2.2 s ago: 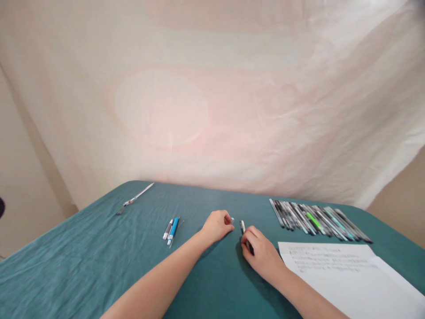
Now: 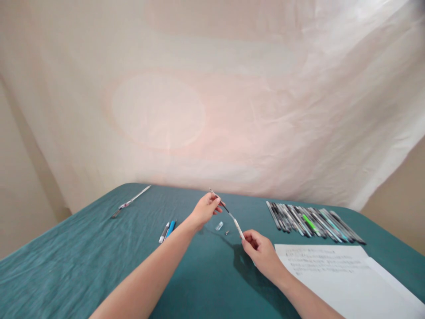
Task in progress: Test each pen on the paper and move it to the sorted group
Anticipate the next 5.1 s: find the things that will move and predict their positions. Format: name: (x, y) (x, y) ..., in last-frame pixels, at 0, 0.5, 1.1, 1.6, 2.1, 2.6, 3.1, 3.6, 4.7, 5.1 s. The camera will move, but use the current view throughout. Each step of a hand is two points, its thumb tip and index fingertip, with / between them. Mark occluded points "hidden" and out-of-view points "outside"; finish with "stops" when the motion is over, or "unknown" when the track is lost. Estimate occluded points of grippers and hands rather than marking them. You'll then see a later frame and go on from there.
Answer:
black ink refill: (222, 205) (223, 204) (231, 211) hidden hidden hidden hidden hidden hidden hidden
small metal pen tip: (227, 233) (227, 233) (227, 233) hidden hidden hidden (228, 237) (227, 217) (227, 213) (229, 218)
left hand: (220, 199)/(220, 202) (222, 200)/(222, 202) (234, 213)/(235, 214) (229, 230)/(229, 228) (233, 237)/(229, 234) (229, 234)/(229, 233) (227, 239)/(227, 238) (228, 218)/(225, 220) (229, 212)/(228, 215) (231, 217)/(229, 219)
right hand: (243, 240)/(241, 243) (244, 241)/(242, 243) (243, 239)/(241, 240) (244, 238)/(241, 237) (244, 237)/(242, 238) (244, 238)/(242, 238) (244, 238)/(241, 238) (245, 236)/(240, 234) (243, 240)/(238, 240) (243, 241)/(238, 242)

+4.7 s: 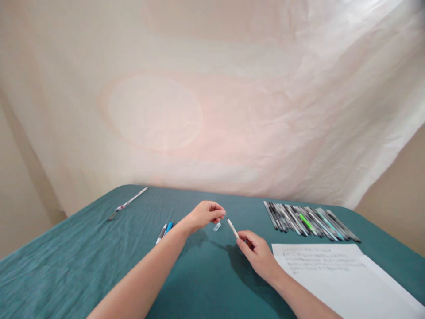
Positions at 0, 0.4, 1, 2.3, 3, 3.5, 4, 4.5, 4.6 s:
white pen with pale blue end: (240, 239) (240, 240) (243, 240) (246, 233) stops
small metal pen tip: (224, 214) (226, 218) (231, 221) (230, 215) stops
left hand: (226, 213)/(225, 216) (228, 218)/(226, 220) (232, 221)/(231, 220) (232, 217)/(233, 216) stops
right hand: (240, 240)/(235, 240) (240, 241)/(235, 242) (242, 240)/(239, 240) (245, 235)/(242, 235) (247, 233)/(246, 233) (247, 233)/(247, 232) (246, 233)/(244, 232) (246, 234)/(244, 239) (246, 234)/(243, 239)

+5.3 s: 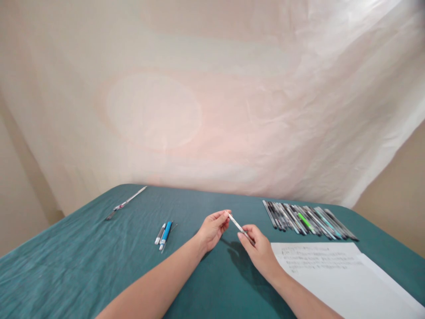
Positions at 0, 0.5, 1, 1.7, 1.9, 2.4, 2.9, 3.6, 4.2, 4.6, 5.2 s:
white pen with pale blue end: (244, 232) (243, 231) (243, 231) (243, 230) (245, 229) (273, 217) (325, 254) (333, 268) stops
small metal pen tip: (228, 214) (228, 213) (228, 213) (228, 213) (227, 212) (247, 206) hidden hidden hidden hidden hidden
left hand: (229, 214)/(230, 212) (227, 214)/(229, 212) (227, 214)/(229, 211) (228, 213)/(229, 212) (226, 212)/(228, 211) (246, 223)/(250, 226) outside/(304, 286) outside/(299, 283) stops
right hand: (242, 235)/(242, 235) (242, 235)/(242, 233) (244, 233)/(243, 235) (245, 232)/(241, 236) (247, 231)/(244, 224) (267, 214)/(261, 211) (305, 248)/(300, 248) (312, 264)/(315, 273) stops

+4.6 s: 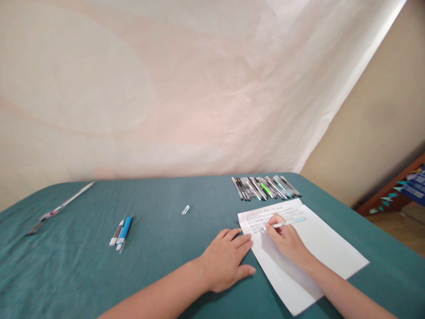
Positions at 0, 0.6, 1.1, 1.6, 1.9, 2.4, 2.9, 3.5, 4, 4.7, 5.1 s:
white pen with pale blue end: (283, 223) (283, 224) (284, 224) (286, 223) (289, 223) (253, 232) (225, 227) (225, 227) (226, 230) (214, 222) (218, 211)
small metal pen tip: hidden hidden hidden hidden hidden (231, 216) (209, 207) hidden hidden hidden hidden
clear pen cap: (185, 210) (185, 210) (185, 210) (185, 210) (185, 210) (194, 206) (203, 202) (209, 207) (211, 211) (200, 204) (201, 201)
right hand: (269, 225)/(271, 231) (269, 226)/(271, 232) (269, 226)/(271, 232) (271, 225)/(273, 231) (270, 224)/(273, 230) (242, 227)/(238, 224) (223, 228)/(219, 225) (223, 228)/(218, 225) (223, 229)/(216, 229) (217, 234)/(210, 225) (230, 214)/(228, 216)

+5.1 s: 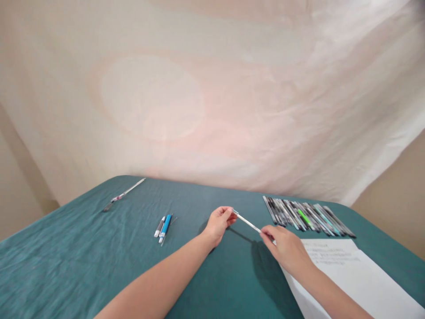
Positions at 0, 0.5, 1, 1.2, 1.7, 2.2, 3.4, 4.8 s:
white pen with pale blue end: (254, 228) (269, 210) (267, 206) (271, 208) stops
clear pen cap: (235, 213) (264, 200) stops
blue pen barrel: (165, 226) (165, 226) (165, 226) (165, 226) (165, 226) (166, 224) (226, 228) (227, 232)
thin ink refill: (167, 230) (167, 230) (167, 230) (167, 230) hidden hidden (221, 244) (235, 235)
left hand: (232, 208)/(232, 210) (234, 212)/(232, 208) (236, 214)/(233, 209) (236, 213)/(234, 210) (226, 221)/(226, 218) (173, 223)/(167, 216) (228, 229)/(226, 223) (224, 238)/(220, 238)
right hand: (265, 234)/(263, 236) (272, 215)/(276, 216) (269, 214)/(274, 214) (260, 218)/(265, 216) (231, 241)/(230, 239) (231, 242)/(230, 240) (233, 242)/(231, 240) (241, 239)/(244, 244)

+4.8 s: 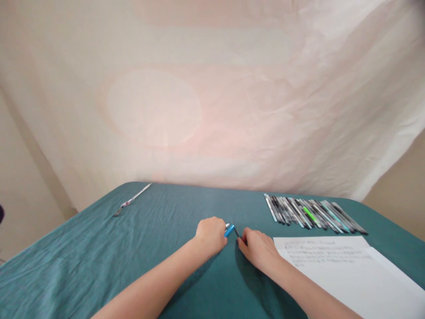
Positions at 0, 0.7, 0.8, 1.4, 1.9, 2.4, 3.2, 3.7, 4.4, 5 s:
blue pen barrel: (228, 232) (239, 225) (240, 225) (239, 218) (235, 213) (238, 220) (242, 227) stops
thin ink refill: (237, 235) (262, 204) (265, 200) (247, 205) (237, 198) (241, 206) (251, 217) stops
left hand: (225, 237)/(221, 238) (235, 232)/(235, 230) (236, 233)/(236, 231) (236, 227)/(236, 225) (234, 220)/(235, 219) (238, 228)/(238, 225) (240, 236)/(241, 233) stops
right hand: (242, 238)/(246, 243) (260, 206)/(260, 210) (263, 202)/(264, 207) (253, 210)/(250, 212) (241, 235)/(241, 237) (245, 230)/(245, 234) (267, 201)/(262, 202) (267, 206)/(263, 209) (267, 205)/(264, 208) (265, 208)/(263, 211)

